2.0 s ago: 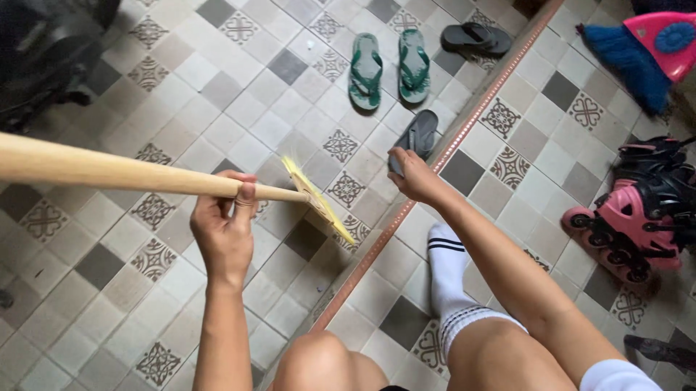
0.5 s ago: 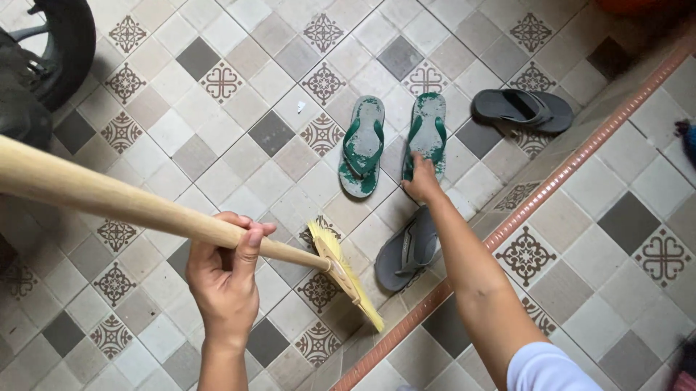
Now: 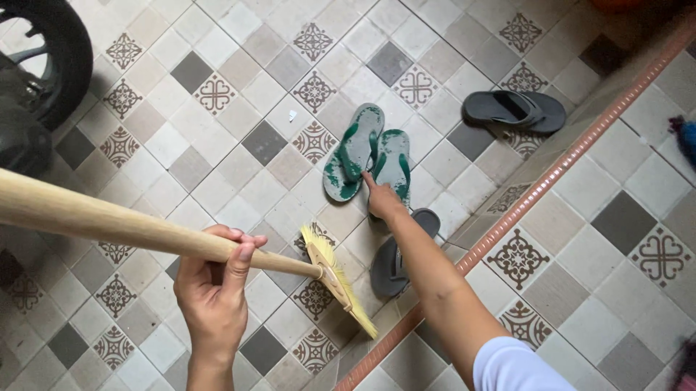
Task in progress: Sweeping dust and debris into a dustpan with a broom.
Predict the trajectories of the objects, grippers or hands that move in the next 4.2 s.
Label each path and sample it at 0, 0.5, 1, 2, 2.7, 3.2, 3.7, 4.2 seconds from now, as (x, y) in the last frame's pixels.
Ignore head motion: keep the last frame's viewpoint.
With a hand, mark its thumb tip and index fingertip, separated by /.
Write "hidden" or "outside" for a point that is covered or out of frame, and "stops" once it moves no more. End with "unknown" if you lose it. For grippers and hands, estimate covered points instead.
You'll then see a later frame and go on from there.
yellow broom with wooden-colored handle: (256, 258) (267, 267) (305, 238) (340, 183) (383, 105) (408, 55) (388, 57) (383, 80)
green flip-flop: (391, 172) (390, 177) (470, 184) (583, 267) stops
green flip-flop: (353, 152) (353, 172) (443, 223) (542, 260) stops
dark gray flip-flop: (400, 254) (400, 254) (400, 254) (400, 247) (444, 168) (469, 140) (463, 133) (456, 149)
dark gray flip-flop: (513, 112) (513, 112) (513, 112) (513, 112) (513, 112) (513, 112) (505, 108) (488, 121)
left hand: (247, 248)/(238, 239) (259, 258)/(250, 245) (293, 221)/(285, 208) (329, 167)/(321, 158) (374, 79)/(360, 76) (397, 31)/(387, 30) (378, 46)/(369, 39) (373, 70)/(365, 56)
right hand: (376, 202)/(364, 170) (366, 197)/(358, 184) (491, 238)/(477, 223) (389, 260)/(400, 244) (445, 171)/(448, 173) (476, 141)/(470, 136) (456, 135)/(478, 128) (452, 168)/(464, 141)

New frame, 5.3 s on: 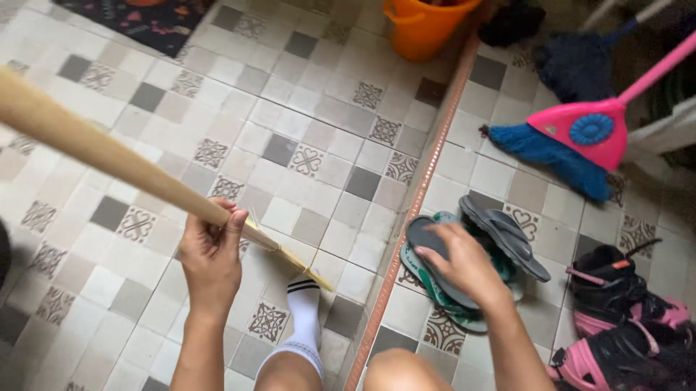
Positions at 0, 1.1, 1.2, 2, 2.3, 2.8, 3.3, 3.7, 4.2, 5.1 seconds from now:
yellow broom with wooden-colored handle: (234, 222) outside outside hidden hidden hidden hidden hidden hidden hidden
dark gray flip-flop: (444, 258) outside outside hidden hidden hidden hidden hidden hidden hidden
dark gray flip-flop: (503, 237) outside outside hidden hidden hidden hidden hidden hidden hidden
left hand: (240, 213)/(232, 209) outside outside unknown
right hand: (420, 253)/(431, 232) outside outside unknown

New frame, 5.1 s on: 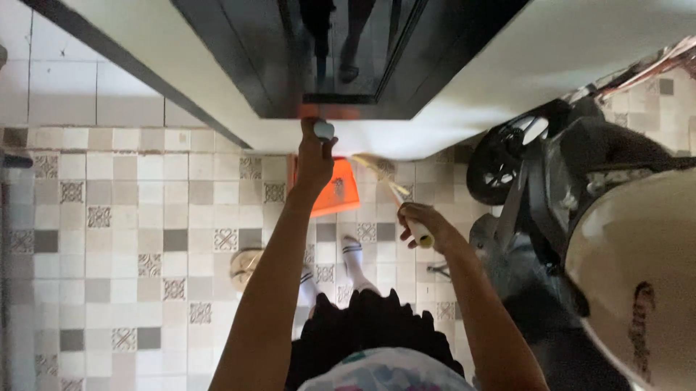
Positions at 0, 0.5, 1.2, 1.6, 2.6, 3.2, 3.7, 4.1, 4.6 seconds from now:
yellow broom with wooden-colored handle: (399, 200) (379, 224) (312, 244) (321, 247) (342, 296) (356, 349) (346, 271) (394, 328) (419, 299)
orange long-handled dustpan: (332, 185) (312, 209) (246, 214) (244, 213) (251, 215) stops
left hand: (333, 140)/(322, 122) (239, 115)/(203, 87) (87, 155)/(48, 134) (59, 156)/outside (273, 292)/(235, 264) (296, 346)/(267, 317) (298, 359)/(280, 335) (324, 353)/(313, 326) (365, 316)/(360, 285)
right hand: (405, 206)/(401, 217) (377, 230)/(380, 243) (321, 290)/(323, 275) (326, 286)/(331, 282) (357, 345)/(359, 326) outside (359, 297)/(352, 296) (402, 353)/(402, 357) (423, 317)/(427, 327)

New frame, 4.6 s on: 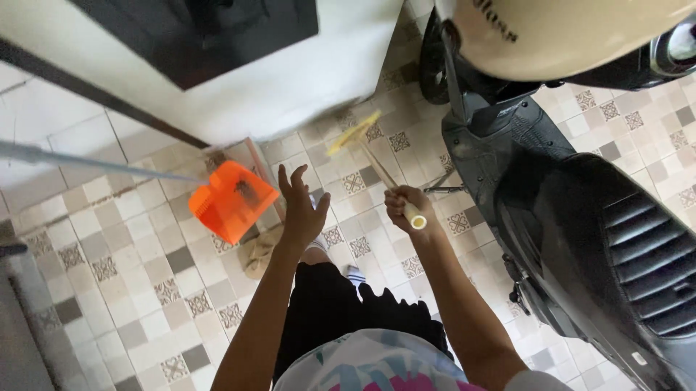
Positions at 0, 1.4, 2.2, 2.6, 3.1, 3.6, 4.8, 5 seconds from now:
yellow broom with wooden-colored handle: (382, 173) (390, 153) (394, 175) (411, 184) (374, 133) (391, 225) (314, 217) (331, 248)
left hand: (327, 195)/(305, 164) (369, 81)/(378, 48) (425, 115)/(437, 110) (414, 126)/(436, 124) (420, 126)/(443, 127) (411, 140)/(432, 143) (377, 183)/(399, 192) (386, 184)/(407, 191)
right hand: (394, 187)/(400, 194) (411, 123)/(391, 128) (419, 152)/(410, 147) (381, 191)/(374, 199) (353, 140)/(352, 141) (345, 213)/(344, 215) (268, 232)/(270, 229) (292, 245)/(290, 249)

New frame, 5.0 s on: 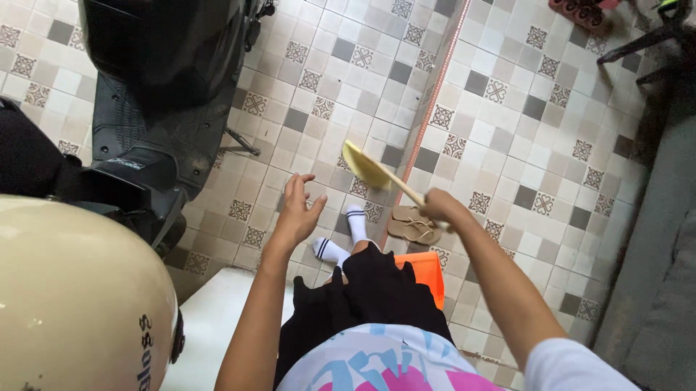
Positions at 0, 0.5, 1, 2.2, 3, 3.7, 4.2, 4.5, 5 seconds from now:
yellow broom with wooden-colored handle: (397, 182) (383, 129) (331, 134) outside outside outside outside outside outside
left hand: (325, 196)/(312, 174) (327, 170)/(312, 149) (304, 116)/(284, 101) outside outside outside outside outside outside
right hand: (424, 213)/(426, 210) (404, 180)/(406, 175) (373, 143)/(372, 145) (353, 8)/(353, 11) outside outside outside outside outside

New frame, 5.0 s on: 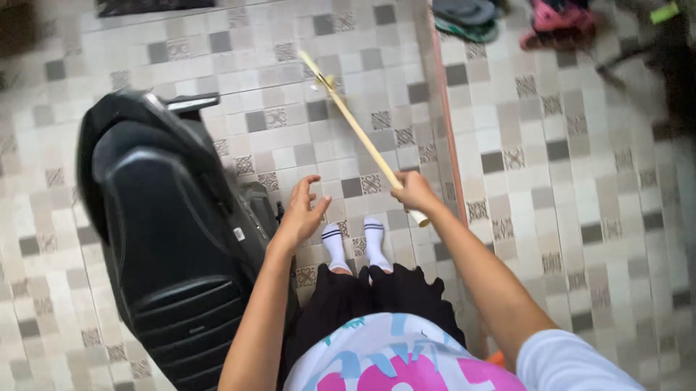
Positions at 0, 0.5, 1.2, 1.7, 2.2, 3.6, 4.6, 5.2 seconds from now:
yellow broom with wooden-colored handle: (362, 138) (447, 266) (422, 171) (440, 238) (414, 135) (413, 124) (415, 8) outside
left hand: (329, 196)/(317, 177) (417, 199)/(417, 177) (384, 205)/(383, 183) (381, 200)/(379, 179) (361, 191)/(357, 170) (356, 110)/(344, 93) (380, 9)/outside outside
right hand: (394, 190)/(391, 174) (432, 290)/(432, 294) (405, 213)/(407, 214) (426, 244)/(425, 245) (409, 197)/(410, 192) (396, 145)/(401, 147) (425, 55)/(432, 57) (384, 14)/(392, 13)

